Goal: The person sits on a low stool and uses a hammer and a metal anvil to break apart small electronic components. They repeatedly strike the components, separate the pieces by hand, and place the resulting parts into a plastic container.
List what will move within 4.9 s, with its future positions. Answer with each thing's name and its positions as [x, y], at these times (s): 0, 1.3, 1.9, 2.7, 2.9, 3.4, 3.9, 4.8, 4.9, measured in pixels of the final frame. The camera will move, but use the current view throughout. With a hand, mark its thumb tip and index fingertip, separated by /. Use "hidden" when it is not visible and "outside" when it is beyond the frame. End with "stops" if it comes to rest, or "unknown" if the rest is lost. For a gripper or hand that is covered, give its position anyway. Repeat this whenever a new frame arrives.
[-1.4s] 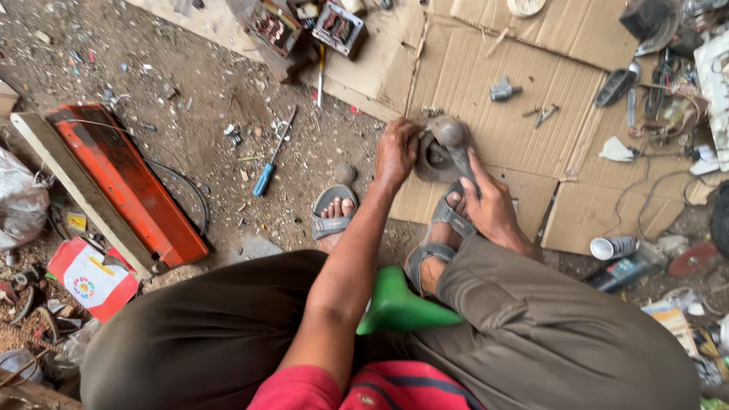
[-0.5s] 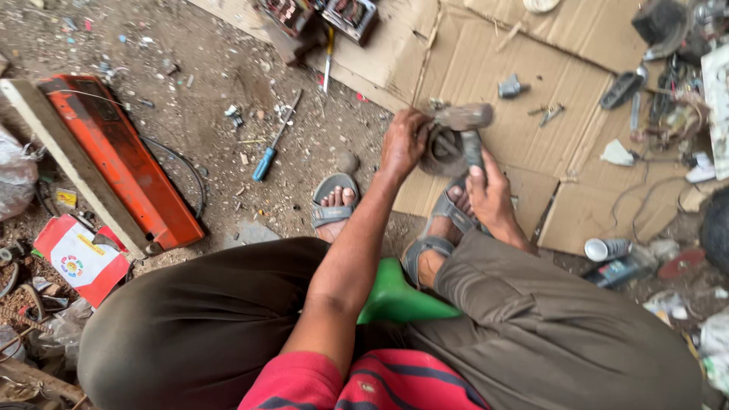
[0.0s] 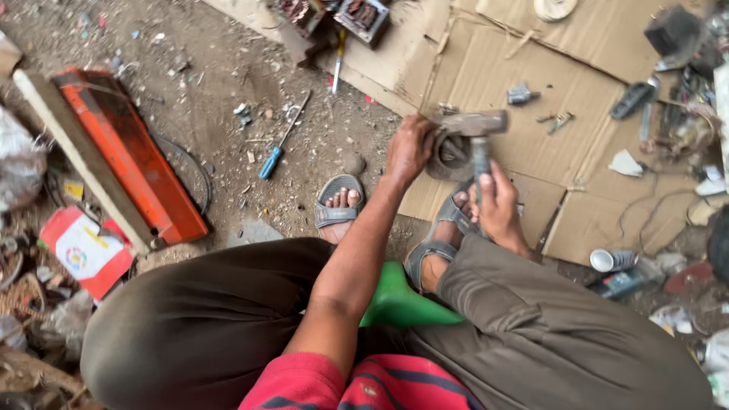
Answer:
short-handled metal hammer: [480, 148] [471, 155] [474, 162] [551, 264] stops
small metal pin component: hidden [436, 123] [434, 128] [509, 143] [559, 184] [599, 253] [679, 391] outside outside
left hand: [433, 128]/[434, 121] [431, 133]/[428, 127] [431, 131]/[423, 124] [500, 147]/[503, 146] [551, 188]/[552, 184] [602, 264]/[606, 236] [655, 390]/[677, 394] outside outside
right hand: [482, 169]/[477, 149] [475, 182]/[487, 150] [474, 183]/[489, 153] [556, 181]/[572, 153] [571, 191]/[570, 168] [607, 258]/[617, 236] [683, 401]/[727, 388] outside outside

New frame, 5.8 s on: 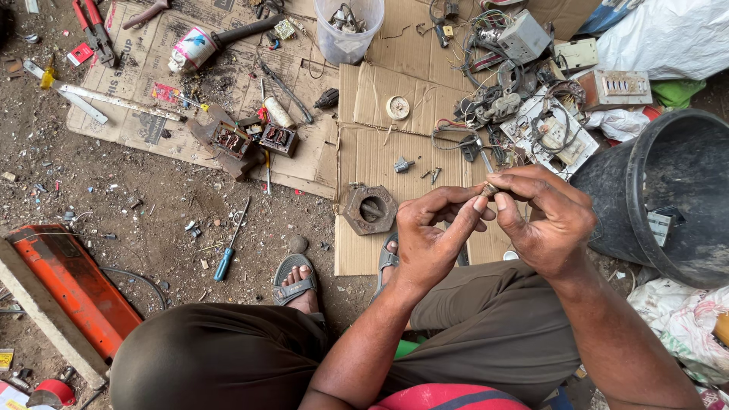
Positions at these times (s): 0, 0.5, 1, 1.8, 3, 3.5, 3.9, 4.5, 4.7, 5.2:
short-handled metal hammer: [462, 254] [462, 254] [462, 254] [462, 254] [462, 254] [462, 254] [462, 254] [462, 254] [449, 226] [435, 212]
small metal pin component: [489, 191] [483, 193] [486, 197] [487, 193] [464, 212] [475, 202] [453, 190] [373, 198] [357, 199] [354, 206]
left hand: [478, 202]/[485, 190] [478, 206]/[476, 190] [481, 211]/[481, 195] [481, 208]/[480, 195] [464, 214]/[458, 208] [467, 204]/[473, 194] [449, 195]/[453, 184] [359, 200]/[355, 192] [355, 202]/[349, 197] [353, 208]/[349, 205]
right hand: [494, 197]/[496, 176] [492, 196]/[496, 193] [492, 197]/[501, 190] [498, 195]/[493, 191] [474, 220]/[476, 207] [481, 198]/[480, 194] [484, 182]/[487, 173] [473, 205]/[483, 212] [443, 244]/[454, 227] [439, 235]/[437, 232]

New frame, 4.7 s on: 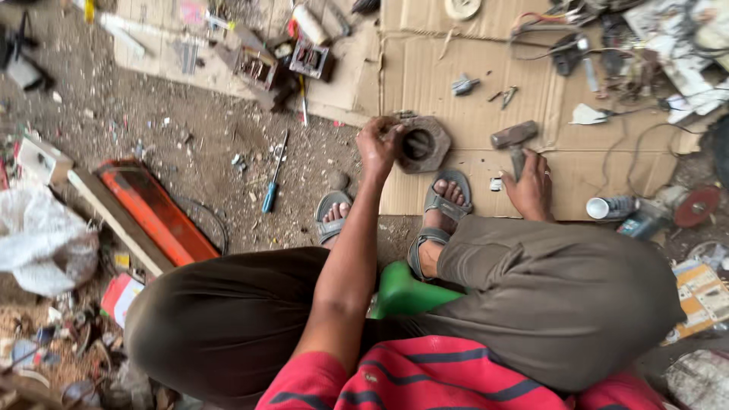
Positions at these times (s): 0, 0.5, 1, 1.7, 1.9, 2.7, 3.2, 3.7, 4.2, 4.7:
short-handled metal hammer: [517, 157] [497, 145] [440, 142] [423, 139] [432, 144] [437, 142] [448, 150] [459, 152] [496, 168] [502, 156]
small metal pin component: [402, 125] [399, 132] [403, 135] [398, 139] [403, 139] [405, 145] [408, 148] [407, 148] [394, 142] [396, 143]
left hand: [399, 129]/[393, 123] [398, 135]/[393, 132] [399, 141]/[396, 138] [395, 140]/[391, 137] [400, 144]/[393, 142] [402, 152]/[395, 149] [405, 152]/[395, 149] [403, 151]/[395, 144] [392, 147]/[390, 143] [393, 148]/[391, 147]
right hand: [507, 175]/[524, 154] [501, 170]/[500, 164] [444, 161]/[450, 139] [435, 159]/[436, 137] [439, 163]/[443, 137] [448, 162]/[452, 136] [455, 165]/[459, 139] [463, 170]/[465, 157] [496, 181]/[503, 166] [420, 155]/[414, 151]

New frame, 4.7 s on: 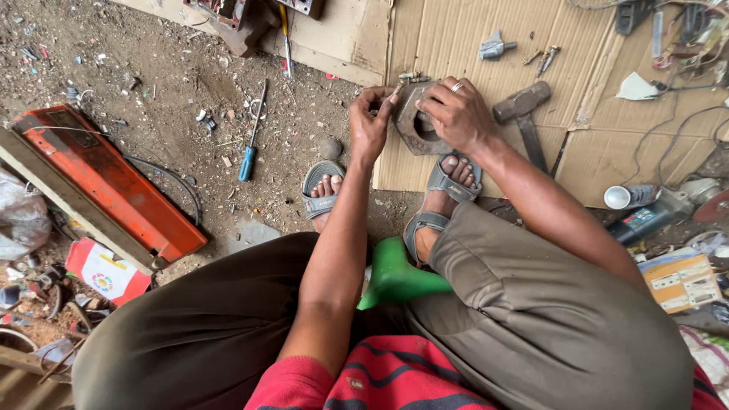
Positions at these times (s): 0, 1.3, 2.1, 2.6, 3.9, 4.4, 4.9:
short-handled metal hammer: [527, 126] [527, 126] [521, 124] [467, 133] [501, 153] stops
small metal pin component: [398, 90] [400, 90] [411, 98] [410, 104] [502, 172] [568, 272] [552, 259]
left hand: [393, 97]/[392, 94] [396, 97]/[394, 94] [405, 108]/[401, 99] [404, 109]/[394, 105] [494, 192]/[490, 148] [544, 271]/[552, 256] [523, 274]/[536, 263]
right hand: [426, 111]/[420, 105] [425, 99]/[430, 94] [513, 148]/[533, 131] [470, 153]/[477, 125] [516, 177]/[511, 145] [571, 282]/[587, 268] [569, 256]/[576, 233]

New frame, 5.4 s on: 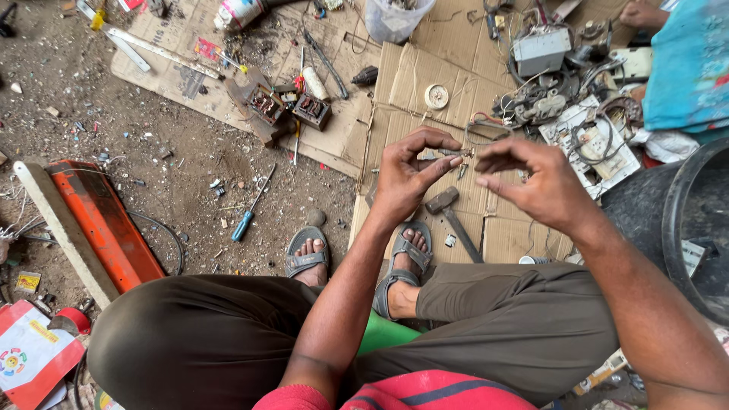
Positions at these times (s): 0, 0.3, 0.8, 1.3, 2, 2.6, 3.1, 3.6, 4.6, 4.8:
small metal pin component: [465, 153] [468, 154] [349, 144] [394, 144] [394, 144] [394, 144] hidden hidden hidden hidden
short brownish metal pin: [463, 154] [463, 154] [463, 154] [463, 154] [458, 167] [440, 170] [395, 161] [397, 158] hidden hidden
slim metal pin component: [470, 146] [470, 146] [470, 146] [470, 146] [470, 146] [470, 146] [470, 146] [467, 154] [453, 142] [420, 135]
left hand: [455, 162]/[456, 147] [459, 160]/[458, 148] [358, 140]/[353, 137] [375, 164]/[372, 162] [407, 166]/[402, 153] [436, 173]/[436, 169] [392, 160]/[391, 157] [402, 164]/[399, 155] [439, 176]/[436, 175] [408, 157]/[404, 156]
right hand: [479, 185]/[478, 162] [474, 169]/[477, 149] [441, 158]/[441, 151] [479, 163]/[481, 154] [454, 172]/[462, 162] [444, 175]/[446, 168] [474, 175]/[476, 169] [461, 178]/[465, 174] [441, 182]/[442, 184] [466, 168]/[469, 165]

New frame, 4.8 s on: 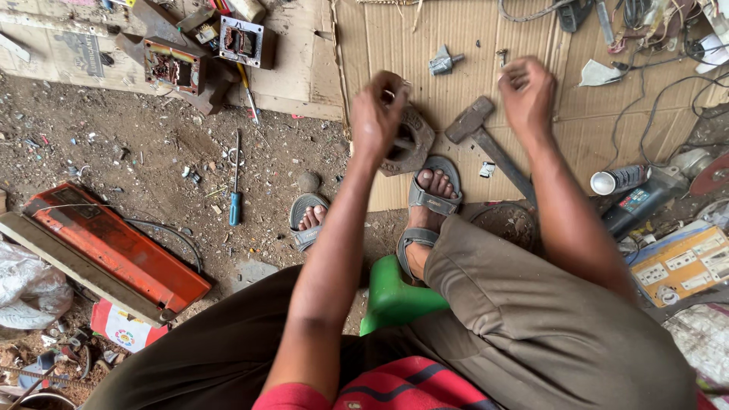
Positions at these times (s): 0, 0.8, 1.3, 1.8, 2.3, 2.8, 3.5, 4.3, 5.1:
metal pin component with round head: [502, 58] [469, 137] [517, 217] [488, 406] [427, 403] [405, 404] [397, 376] [399, 351] [401, 362]
left hand: [404, 92]/[399, 90] [474, 153]/[468, 132] [523, 249]/[500, 201] outside/[482, 401] outside/[429, 371] outside/[407, 378] [398, 392]/[399, 358] [404, 359]/[405, 337] [411, 361]/[408, 336]
right hand: [501, 72]/[505, 67] [474, 139]/[477, 122] [536, 226]/[536, 219] outside [448, 409]/outside outside [408, 381]/[410, 383] [435, 352]/[427, 340] [436, 365]/[427, 364]

